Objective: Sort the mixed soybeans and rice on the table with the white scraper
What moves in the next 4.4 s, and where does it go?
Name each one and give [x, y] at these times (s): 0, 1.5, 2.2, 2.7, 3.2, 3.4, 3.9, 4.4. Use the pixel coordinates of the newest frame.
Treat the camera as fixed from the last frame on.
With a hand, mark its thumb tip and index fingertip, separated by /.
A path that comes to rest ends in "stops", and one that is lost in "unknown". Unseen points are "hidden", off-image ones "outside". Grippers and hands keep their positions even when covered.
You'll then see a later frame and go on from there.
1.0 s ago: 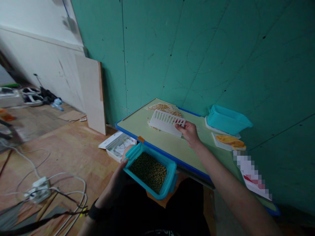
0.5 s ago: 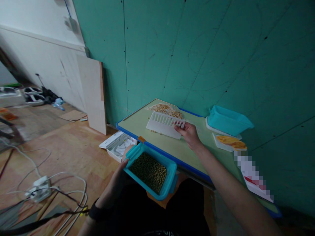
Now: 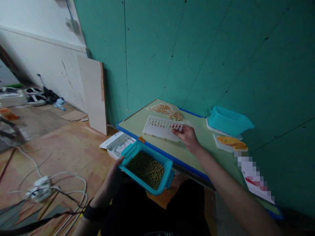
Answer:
white slotted plastic scraper: [163, 128] [165, 145] [158, 117] [155, 114] [154, 116] [154, 117] [151, 118] [149, 120]
teal plastic container of beans: hidden [140, 163] [133, 158] stops
right hand: [169, 131]/[171, 127] [173, 150]/[169, 147] [163, 121]/[162, 121] [158, 115]/[159, 115] unknown

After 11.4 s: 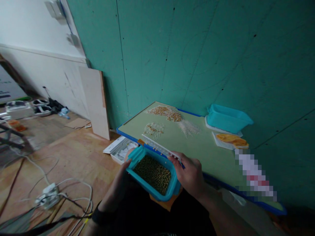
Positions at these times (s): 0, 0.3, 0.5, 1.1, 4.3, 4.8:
white slotted plastic scraper: [160, 148] [160, 133] [155, 128] [153, 129] [173, 128] [170, 130]
teal plastic container of beans: [154, 173] [149, 171] [143, 167] [140, 166] hidden hidden
left hand: [131, 158]/[137, 154] [127, 157]/[135, 156] [121, 155]/[126, 153] [118, 153]/[126, 154] unknown
right hand: [170, 157]/[166, 156] [168, 140]/[166, 139] [162, 131]/[161, 131] [160, 133]/[160, 133] [179, 128]/[181, 128] [175, 130]/[178, 129]

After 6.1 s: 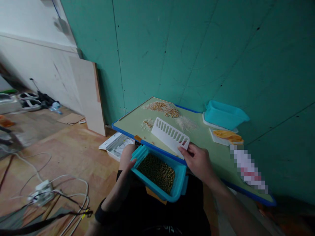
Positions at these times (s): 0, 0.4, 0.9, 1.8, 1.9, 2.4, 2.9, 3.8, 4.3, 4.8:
white slotted plastic scraper: [170, 137] [188, 157] [167, 141] [169, 123] [168, 124] [165, 126] [164, 127] [158, 128] [158, 127] [154, 128]
teal plastic container of beans: [156, 172] [162, 173] [145, 166] [143, 167] [142, 167] [140, 165] [139, 163] [138, 163] stops
right hand: [180, 148]/[178, 150] [200, 175]/[195, 174] [178, 152]/[175, 154] [177, 131]/[177, 134] [175, 131]/[176, 134] [174, 133]/[175, 135] [173, 134]/[174, 137] [167, 135]/[168, 136] [165, 134]/[166, 135] [161, 135]/[162, 135]

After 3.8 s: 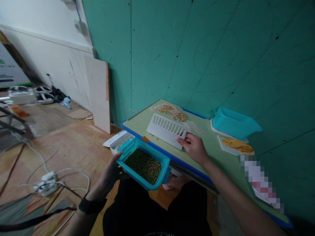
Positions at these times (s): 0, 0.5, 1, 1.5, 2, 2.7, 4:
white slotted plastic scraper: [167, 130] [166, 130] [163, 131] [162, 133] [158, 145] [149, 146] [166, 137]
teal plastic container of beans: [144, 164] [144, 164] [142, 163] [143, 163] [145, 164] [148, 169] [148, 169]
left hand: [120, 154]/[126, 152] [122, 155]/[126, 151] [120, 152]/[127, 153] [120, 152]/[126, 152] [122, 153]/[130, 153] [128, 155]/[134, 155] [130, 157]/[136, 157]
right hand: [175, 139]/[176, 140] [174, 138]/[175, 138] [171, 138]/[171, 138] [171, 140]/[170, 139] [171, 153]/[167, 153] [170, 156]/[159, 151] [181, 150]/[176, 146]

